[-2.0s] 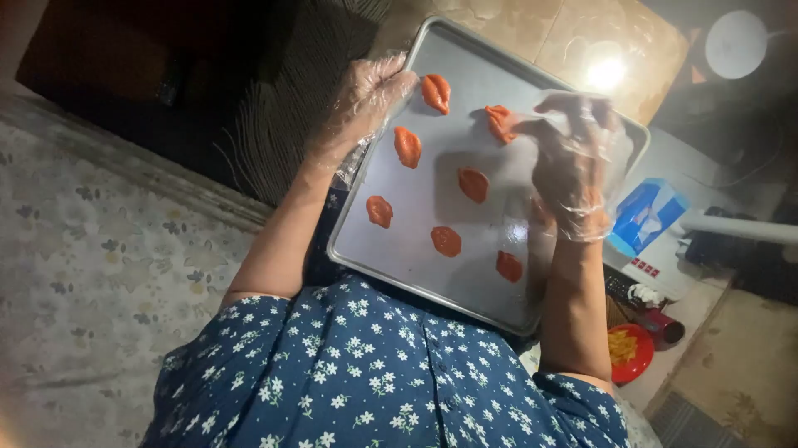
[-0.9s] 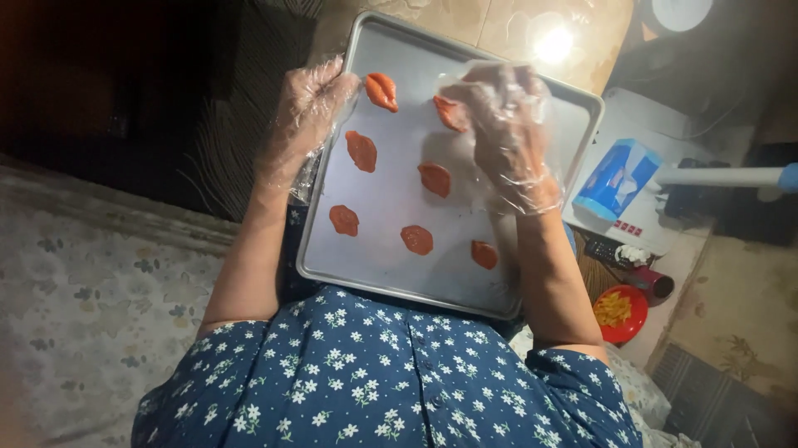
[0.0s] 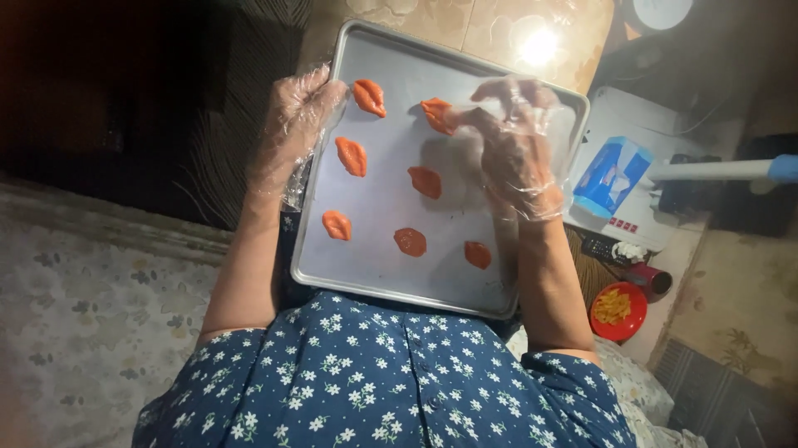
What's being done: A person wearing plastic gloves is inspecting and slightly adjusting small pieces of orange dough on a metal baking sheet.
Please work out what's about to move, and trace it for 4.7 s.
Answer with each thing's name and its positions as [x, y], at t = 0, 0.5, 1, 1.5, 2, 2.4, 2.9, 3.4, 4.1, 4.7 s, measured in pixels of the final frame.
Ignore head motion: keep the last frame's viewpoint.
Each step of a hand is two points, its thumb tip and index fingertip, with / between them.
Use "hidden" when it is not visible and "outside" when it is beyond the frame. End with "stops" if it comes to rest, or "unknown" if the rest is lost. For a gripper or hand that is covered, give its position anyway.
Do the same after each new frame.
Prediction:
right hand: [477, 116]/[453, 118] [491, 118]/[460, 125] [483, 98]/[450, 110] [428, 122]/[430, 102] [438, 102]/[427, 103] [455, 113]/[430, 109] [495, 115]/[456, 116] [497, 109]/[464, 125] [488, 115]/[440, 112] [493, 116]/[441, 101]

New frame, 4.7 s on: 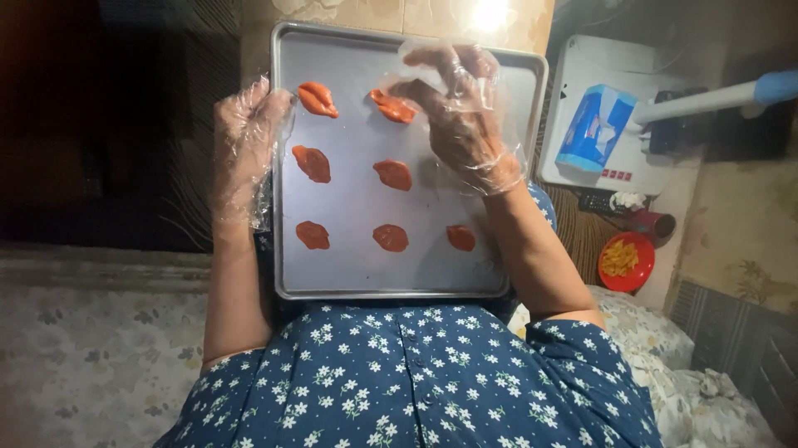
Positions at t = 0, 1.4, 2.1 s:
right hand: [449, 94]/[391, 90] [405, 89]/[384, 99] [405, 70]/[393, 78]

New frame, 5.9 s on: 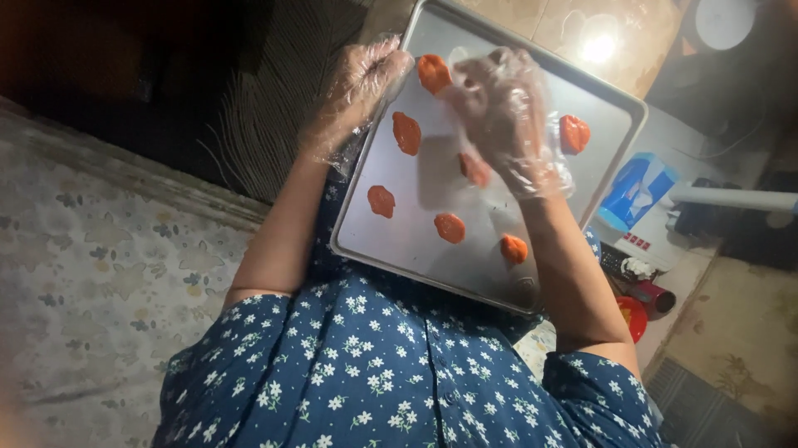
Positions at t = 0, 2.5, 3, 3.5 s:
left hand: [404, 55]/[375, 76] [402, 64]/[393, 47] [390, 55]/[366, 71] [401, 56]/[370, 72]
right hand: [451, 83]/[458, 77] [437, 81]/[459, 79] [463, 76]/[467, 104] [467, 81]/[458, 93]

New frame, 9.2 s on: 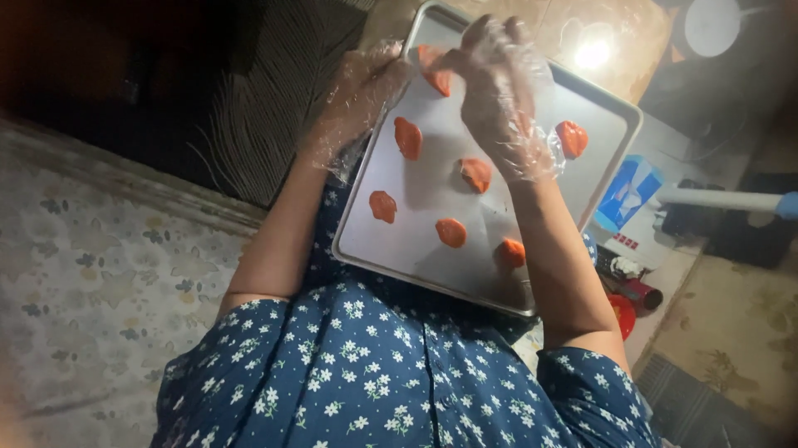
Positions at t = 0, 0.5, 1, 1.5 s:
right hand: [485, 52]/[440, 59] [491, 59]/[447, 67] [503, 61]/[457, 68] [496, 46]/[449, 58]

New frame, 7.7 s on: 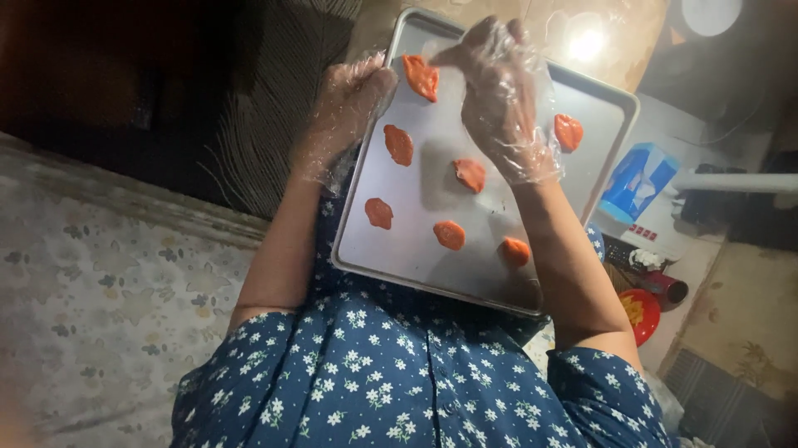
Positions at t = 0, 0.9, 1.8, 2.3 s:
left hand: [368, 83]/[372, 94] [393, 63]/[378, 92] [392, 69]/[364, 94] [391, 70]/[369, 93]
right hand: [488, 59]/[438, 66] [451, 49]/[417, 61] [473, 57]/[432, 75] [478, 67]/[442, 87]

